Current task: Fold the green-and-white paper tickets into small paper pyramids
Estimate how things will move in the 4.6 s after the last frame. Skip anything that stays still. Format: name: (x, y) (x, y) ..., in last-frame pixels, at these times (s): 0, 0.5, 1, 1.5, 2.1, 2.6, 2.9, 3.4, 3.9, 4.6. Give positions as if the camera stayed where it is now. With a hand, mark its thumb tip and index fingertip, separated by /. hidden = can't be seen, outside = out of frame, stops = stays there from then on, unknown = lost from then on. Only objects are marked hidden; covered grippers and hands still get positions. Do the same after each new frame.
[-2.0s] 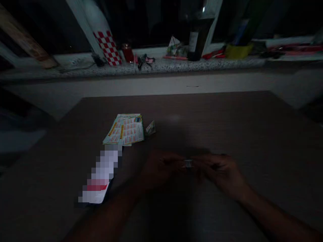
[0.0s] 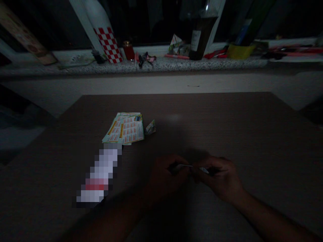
folded green-and-white paper ticket: (192, 167) (192, 166) (190, 158) (190, 157) (193, 157) (187, 156) (185, 156) (183, 160) (181, 158) (165, 149)
left hand: (188, 169)/(189, 169) (189, 166)/(189, 168) (184, 156)/(183, 158) (182, 156)/(183, 157) (189, 164)/(191, 161) (185, 161)/(183, 168) (184, 160)/(186, 160) (179, 158)/(181, 162) (180, 159)/(180, 159) (165, 147)/(166, 151)
right hand: (192, 170)/(193, 174) (193, 167)/(193, 170) (197, 157)/(191, 157) (201, 155)/(193, 155) (195, 163)/(192, 148) (190, 162)/(191, 140) (188, 162)/(190, 140) (188, 163)/(192, 152) (186, 164)/(183, 157) (167, 151)/(165, 152)

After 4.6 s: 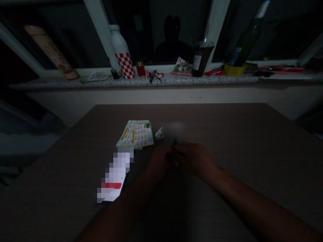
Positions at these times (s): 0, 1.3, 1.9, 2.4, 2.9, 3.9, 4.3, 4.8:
folded green-and-white paper ticket: (175, 152) (166, 135) stops
green-and-white ticket with QR code: (143, 134) (143, 134) (140, 130) (139, 130) (186, 150) (194, 166) stops
left hand: (175, 150)/(176, 153) (146, 145)/(147, 139) (143, 136)/(142, 140) (140, 127)/(139, 128) (188, 160)/(189, 153) (187, 161)/(180, 159) stops
right hand: (177, 154)/(174, 155) (169, 136)/(165, 137) (175, 139)/(171, 136) (178, 144)/(174, 142) (193, 160)/(190, 138) (193, 157)/(193, 144) stops

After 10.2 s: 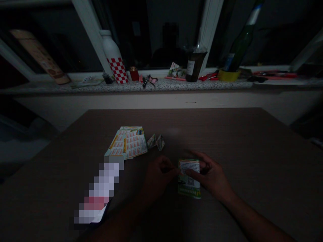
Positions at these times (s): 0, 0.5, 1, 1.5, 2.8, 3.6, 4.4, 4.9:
green-and-white ticket with QR code: (189, 178) (188, 177) (188, 178) (188, 178) (187, 177) (182, 177) stops
left hand: (179, 170)/(172, 168) (179, 169)/(171, 168) (179, 169)/(171, 168) (179, 169)/(171, 168) (178, 169)/(171, 167) (172, 169)/(171, 169) stops
right hand: (187, 170)/(188, 152) (188, 170)/(189, 151) (187, 170)/(189, 151) (187, 170)/(189, 151) (189, 172)/(190, 151) (194, 168)/(194, 149) (190, 174)/(186, 162) (190, 174)/(186, 163)

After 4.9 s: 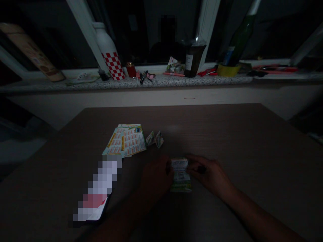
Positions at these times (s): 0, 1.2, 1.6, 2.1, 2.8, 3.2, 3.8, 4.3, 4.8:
left hand: (170, 168)/(170, 168) (182, 179)/(184, 181) (182, 179)/(184, 181) (182, 178)/(184, 180) (181, 178)/(184, 178) unknown
right hand: (189, 171)/(184, 159) (188, 163)/(184, 154) (188, 158)/(183, 150) (188, 161)/(185, 157) (189, 168)/(188, 168) (191, 172)/(189, 173) (191, 179)/(189, 179) (193, 189)/(191, 192) (191, 178)/(189, 177)

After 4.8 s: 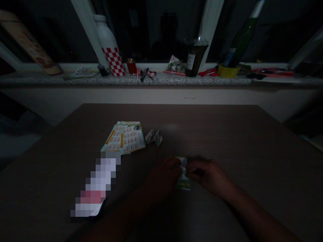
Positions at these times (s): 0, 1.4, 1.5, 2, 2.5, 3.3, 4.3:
left hand: (179, 176)/(182, 176) (179, 175)/(182, 177) (178, 176)/(181, 177) (179, 176)/(182, 177) (180, 176)/(183, 175) (182, 186)/(185, 176) (174, 165)/(176, 152)
right hand: (189, 175)/(187, 174) (188, 156)/(184, 153) (188, 156)/(184, 153) (188, 158)/(184, 157) (189, 168)/(185, 169) (190, 169)/(187, 166) (193, 165)/(194, 155)

